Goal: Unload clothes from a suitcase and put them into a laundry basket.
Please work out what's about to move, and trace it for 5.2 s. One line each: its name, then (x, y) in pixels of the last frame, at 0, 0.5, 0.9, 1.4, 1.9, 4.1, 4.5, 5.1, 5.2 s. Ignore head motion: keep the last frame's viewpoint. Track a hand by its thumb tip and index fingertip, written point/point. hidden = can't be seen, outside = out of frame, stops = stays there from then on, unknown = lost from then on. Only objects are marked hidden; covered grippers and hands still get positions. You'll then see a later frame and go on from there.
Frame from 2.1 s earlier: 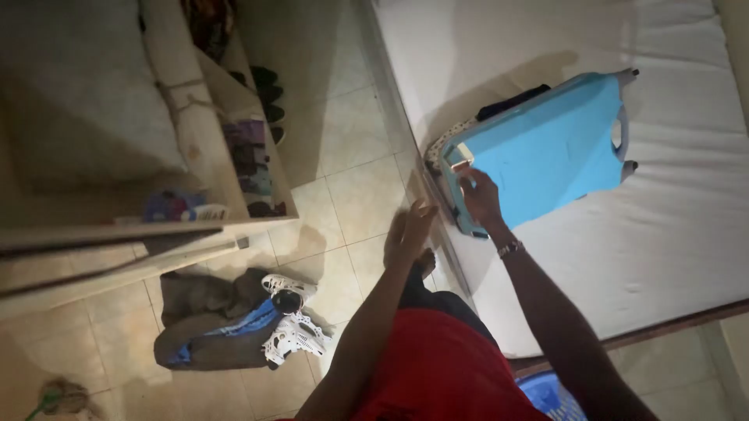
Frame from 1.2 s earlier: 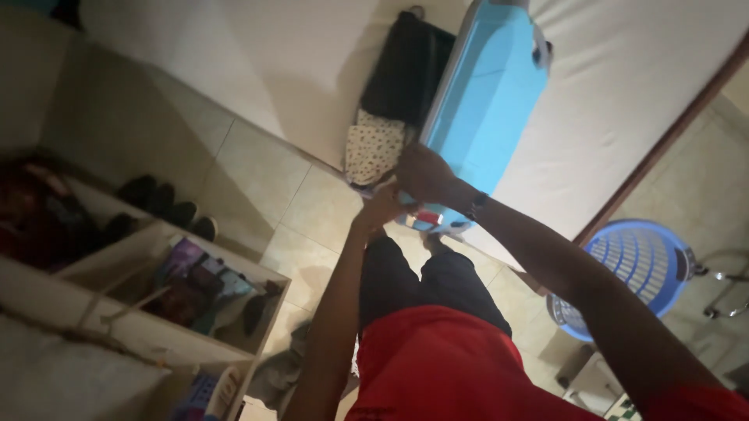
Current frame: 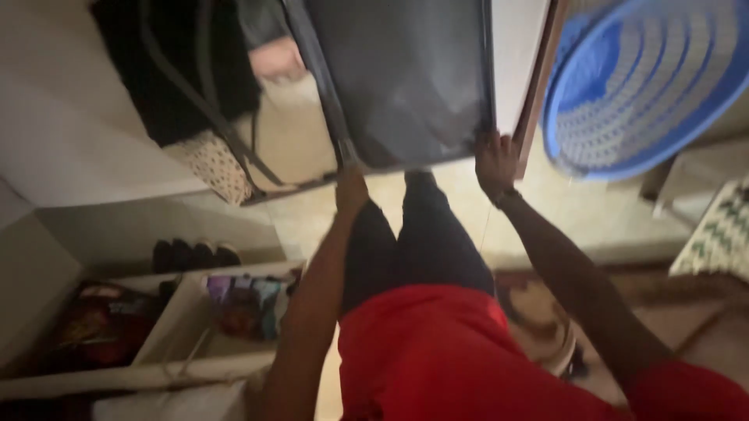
light blue suitcase: (328, 82) (317, 100) (317, 99) (313, 90) (314, 95) (323, 71) (320, 64) (306, 65) (300, 64)
left hand: (360, 174)/(358, 172) (352, 171)/(353, 162) (360, 170)/(357, 166) (365, 170)/(359, 172) (379, 169)/(377, 171) (465, 56)/(430, 16) (386, 88)/(365, 75) (178, 129)/(184, 137) (173, 129)/(171, 141)
right hand: (481, 146)/(483, 138) (386, 172)/(389, 169) (365, 172)/(367, 175) (368, 182)/(370, 174) (382, 177)/(383, 169) outside outside (378, 97)/(392, 72) (415, 90)/(437, 74)

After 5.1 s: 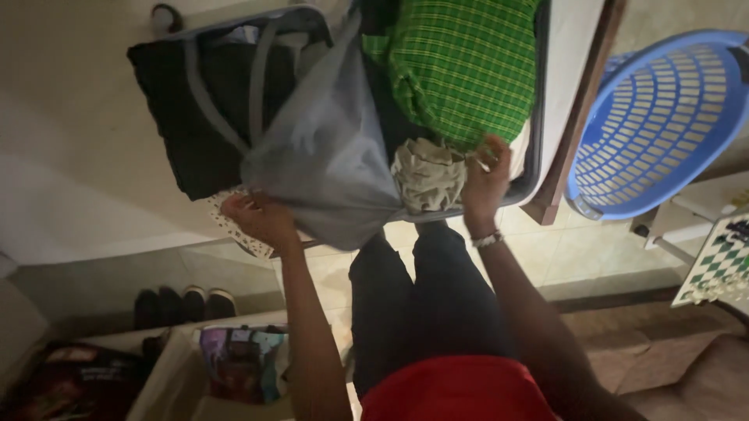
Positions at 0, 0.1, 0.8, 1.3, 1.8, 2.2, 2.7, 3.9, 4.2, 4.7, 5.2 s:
green plaid cloth: (462, 70) (462, 70) (468, 74) (485, 89) (590, 236) (643, 291) (663, 255) (611, 106) stops
khaki garment: (428, 175) (428, 175) (428, 175) (428, 175) (428, 175) (428, 175) (428, 175) (428, 175) (428, 175) (436, 161) (440, 171)
left hand: (256, 189)/(249, 194) (253, 189)/(239, 200) (428, 75)/(387, 56) (487, 163)/(486, 140) (577, 364)/(594, 335) (674, 359)/(700, 324) (696, 276)/(704, 253) (619, 164)/(622, 142) (629, 149)/(631, 134) (441, 187)/(422, 180) (454, 190)/(422, 176)
right hand: (467, 157)/(484, 134) (497, 150)/(520, 136) (512, 91)/(505, 88) (550, 130)/(522, 115) (583, 227)/(556, 194) (612, 261)/(594, 236) (646, 298)/(635, 285) (619, 156)/(631, 144) (627, 133)/(633, 119) (476, 179)/(489, 147) (484, 191)/(482, 175)

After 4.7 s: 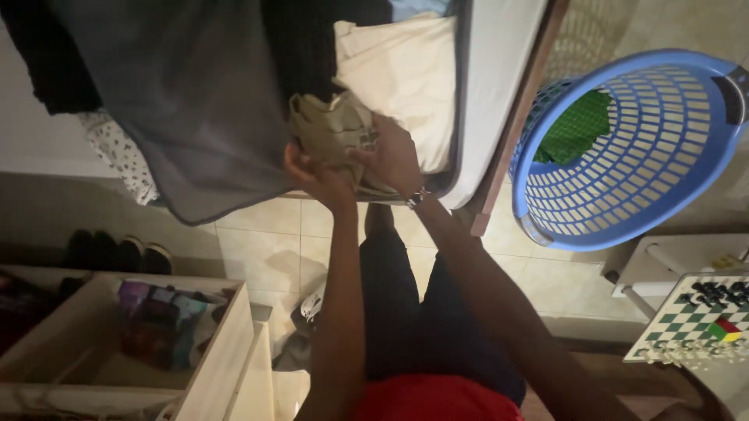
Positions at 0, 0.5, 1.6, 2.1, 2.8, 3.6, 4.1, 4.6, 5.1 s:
khaki garment: (336, 134) (343, 148) (669, 239) (556, 128) stops
cream garment: (400, 82) (400, 82) (400, 82) (400, 82) (387, 89) (434, 146) (560, 180) (553, 159) (553, 159)
left hand: (307, 154)/(294, 144) (330, 163)/(297, 140) (679, 252)/(673, 209) (577, 208)/(563, 184) (374, 105)/(336, 105) (488, 206)/(480, 187) (676, 212)/(657, 193) (634, 183)/(639, 150) (479, 142)/(470, 131)
right hand: (348, 153)/(370, 119) (351, 167)/(358, 149) (722, 262)/(710, 241) (597, 173)/(619, 155) (410, 109)/(442, 71) (527, 176)/(530, 137) (641, 241)/(632, 216) (560, 249)/(558, 244) (524, 121)/(523, 116)

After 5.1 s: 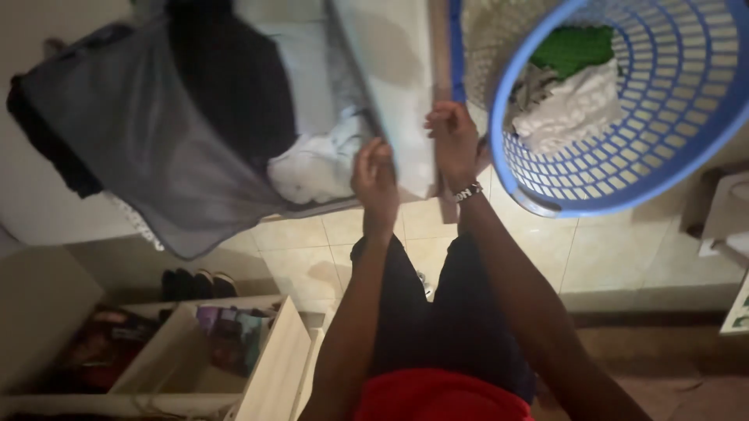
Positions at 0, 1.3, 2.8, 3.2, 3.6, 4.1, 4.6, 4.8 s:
black garment: (234, 82) (279, 109) (580, 75) stops
light blue garment: (304, 70) (304, 70) (304, 70) (304, 70) (295, 61) (407, 118) (687, 195) (683, 181)
left hand: (381, 152)/(377, 142) (227, 189)/(248, 162) (427, 155)/(427, 147) (289, 111)/(274, 108) (270, 82)/(280, 75) (384, 211)/(367, 175) (693, 212)/(685, 126) (713, 179)/(706, 104)
right hand: (433, 116)/(433, 111) (316, 176)/(331, 122) (439, 145)/(436, 133) (327, 128)/(349, 100) (295, 75)/(316, 74) (477, 195)/(459, 173) (729, 264)/outside (729, 237)/(727, 218)

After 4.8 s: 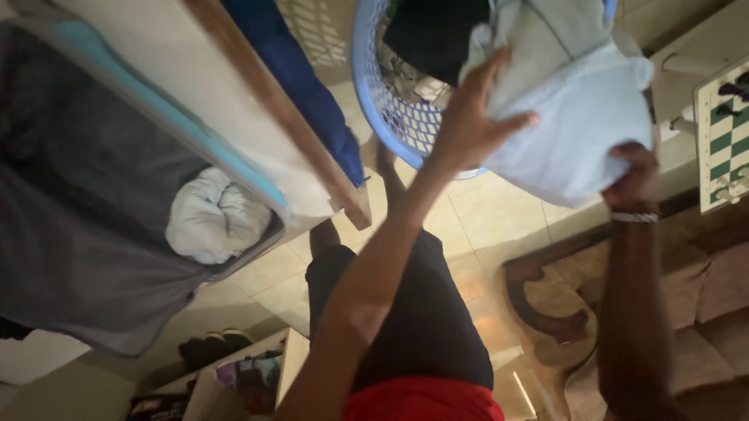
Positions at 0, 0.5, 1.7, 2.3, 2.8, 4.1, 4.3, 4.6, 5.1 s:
light blue suitcase: (117, 205) (117, 205) (117, 205) (117, 205) (117, 205) (146, 238) (153, 237) (176, 221) (164, 223)
light blue garment: (562, 105) (419, 46) stops
bundled white garment: (217, 216) (217, 216) (239, 226) (497, 134) (457, 98) stops
left hand: (535, 121)/(501, 45) (373, 132)/(355, 107) (199, 280)/(207, 245) (495, 168)/(476, 111) (414, 175)/(408, 153) (226, 261)/(195, 236) (241, 255)/(224, 234) (174, 276)/(179, 269) (186, 209)/(177, 191)
right hand: (616, 150)/(612, 128) (422, 123)/(429, 102) (233, 261)/(246, 186) (522, 162)/(558, 100) (443, 163)/(444, 140) (216, 277)/(223, 253) (236, 272)/(239, 263) (246, 265)/(247, 263) (226, 265)/(230, 261)

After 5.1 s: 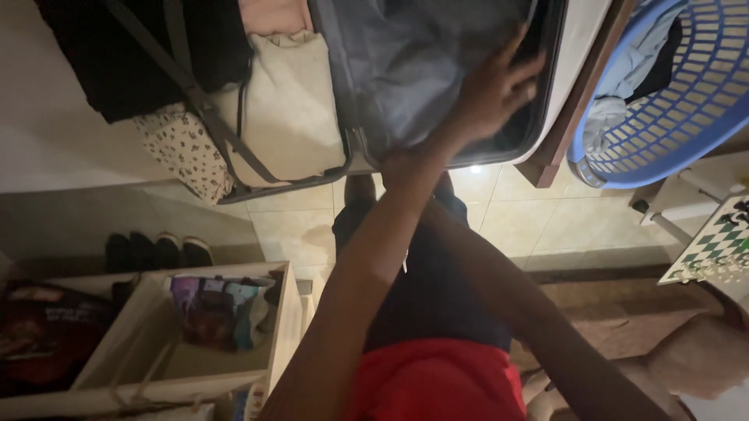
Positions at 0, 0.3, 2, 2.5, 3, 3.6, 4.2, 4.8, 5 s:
light blue suitcase: (334, 82) (328, 81) (345, 54) (350, 50) stops
left hand: (515, 82)/(524, 59) (398, 127)/(405, 112) (456, 150)/(457, 149) (352, 134)/(350, 130) (208, 89)/(192, 88) (214, 93)/(208, 92) (218, 99)/(200, 94) (201, 183)/(186, 182) (177, 161)/(183, 153)
right hand: (380, 162)/(384, 161) (400, 160)/(404, 159) outside outside (227, 87)/(227, 85) (237, 105)/(229, 93) (260, 110)/(254, 96) (265, 128)/(274, 100) (187, 152)/(201, 122)

